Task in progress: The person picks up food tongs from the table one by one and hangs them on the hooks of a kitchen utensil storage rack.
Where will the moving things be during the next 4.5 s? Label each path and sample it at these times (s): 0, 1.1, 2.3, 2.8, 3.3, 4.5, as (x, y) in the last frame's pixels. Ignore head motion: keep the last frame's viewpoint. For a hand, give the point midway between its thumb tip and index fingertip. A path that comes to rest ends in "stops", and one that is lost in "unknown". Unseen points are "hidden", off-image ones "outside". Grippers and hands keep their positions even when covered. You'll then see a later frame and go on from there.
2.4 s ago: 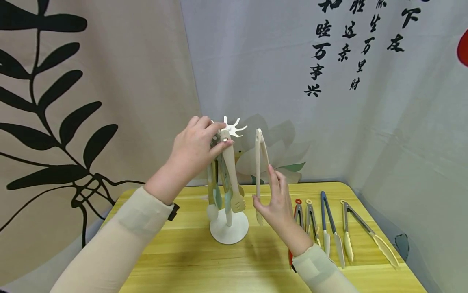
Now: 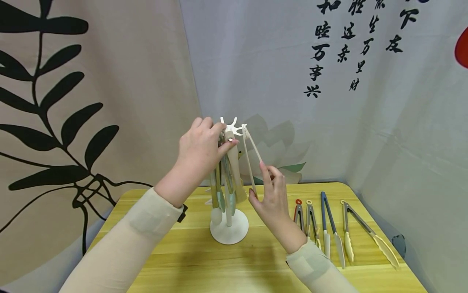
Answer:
red and steel tongs: (298, 221) (298, 221) (298, 221) (298, 221) (298, 221) (298, 233)
right hand: (251, 177) (249, 176) (248, 179) (268, 178) (287, 196) (289, 223)

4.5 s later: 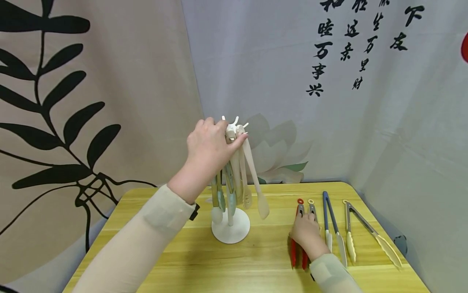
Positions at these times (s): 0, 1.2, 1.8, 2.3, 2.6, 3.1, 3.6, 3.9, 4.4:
red and steel tongs: (300, 234) (295, 233) (293, 231) (291, 229) (293, 229) (291, 227) (290, 225) (289, 223) (282, 210)
right hand: (291, 223) (288, 229) (287, 224) (286, 220) (287, 220) (286, 218) (284, 217) (283, 214) (275, 201)

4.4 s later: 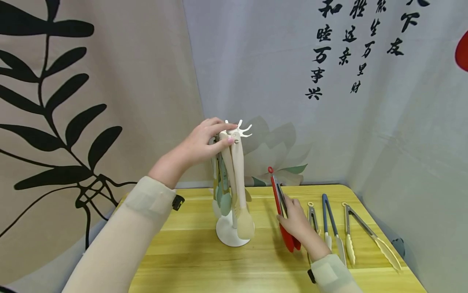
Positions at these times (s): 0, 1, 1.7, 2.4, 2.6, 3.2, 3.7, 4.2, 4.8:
red and steel tongs: (282, 210) (275, 196) (273, 194) (269, 183) (269, 182) (268, 177) (264, 174) (262, 175) (259, 175)
right hand: (275, 203) (271, 194) (269, 191) (265, 185) (265, 184) (264, 181) (261, 181) (258, 182) (255, 183)

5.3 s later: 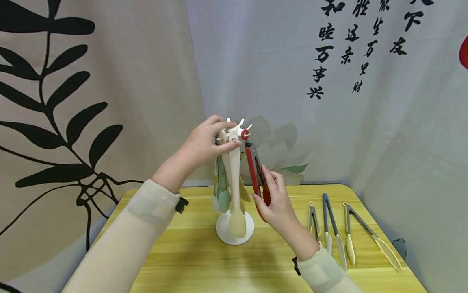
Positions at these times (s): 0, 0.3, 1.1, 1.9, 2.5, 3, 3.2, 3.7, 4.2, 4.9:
right hand: (253, 181) (251, 180) (250, 181) (249, 182) (247, 182) (246, 183) (248, 185) (264, 191) (281, 204) (301, 217)

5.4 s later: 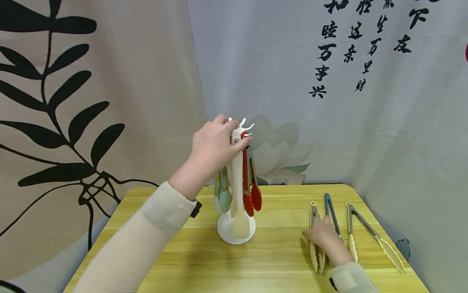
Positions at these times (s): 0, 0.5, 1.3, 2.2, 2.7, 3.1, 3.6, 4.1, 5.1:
small cream and steel tongs: (317, 235) (317, 236) (315, 236) (313, 235) (313, 234) (311, 230) (307, 225) (301, 217) (289, 203)
right hand: (306, 221) (308, 223) (309, 231) (308, 228) (308, 226) (306, 223) (303, 216) (295, 209) (284, 198)

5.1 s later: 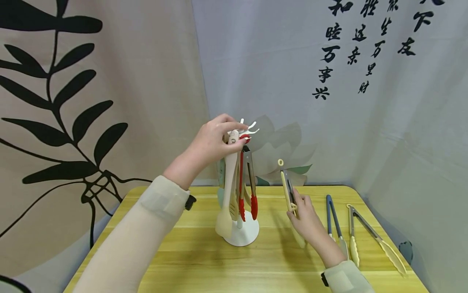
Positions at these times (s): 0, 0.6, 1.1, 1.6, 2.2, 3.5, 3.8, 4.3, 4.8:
small cream and steel tongs: (292, 203) (289, 196) (285, 189) (283, 185) (279, 181) (271, 172) (268, 171) (266, 171) (264, 173)
right hand: (286, 199) (283, 194) (280, 190) (278, 188) (275, 184) (267, 179) (265, 178) (263, 178) (260, 179)

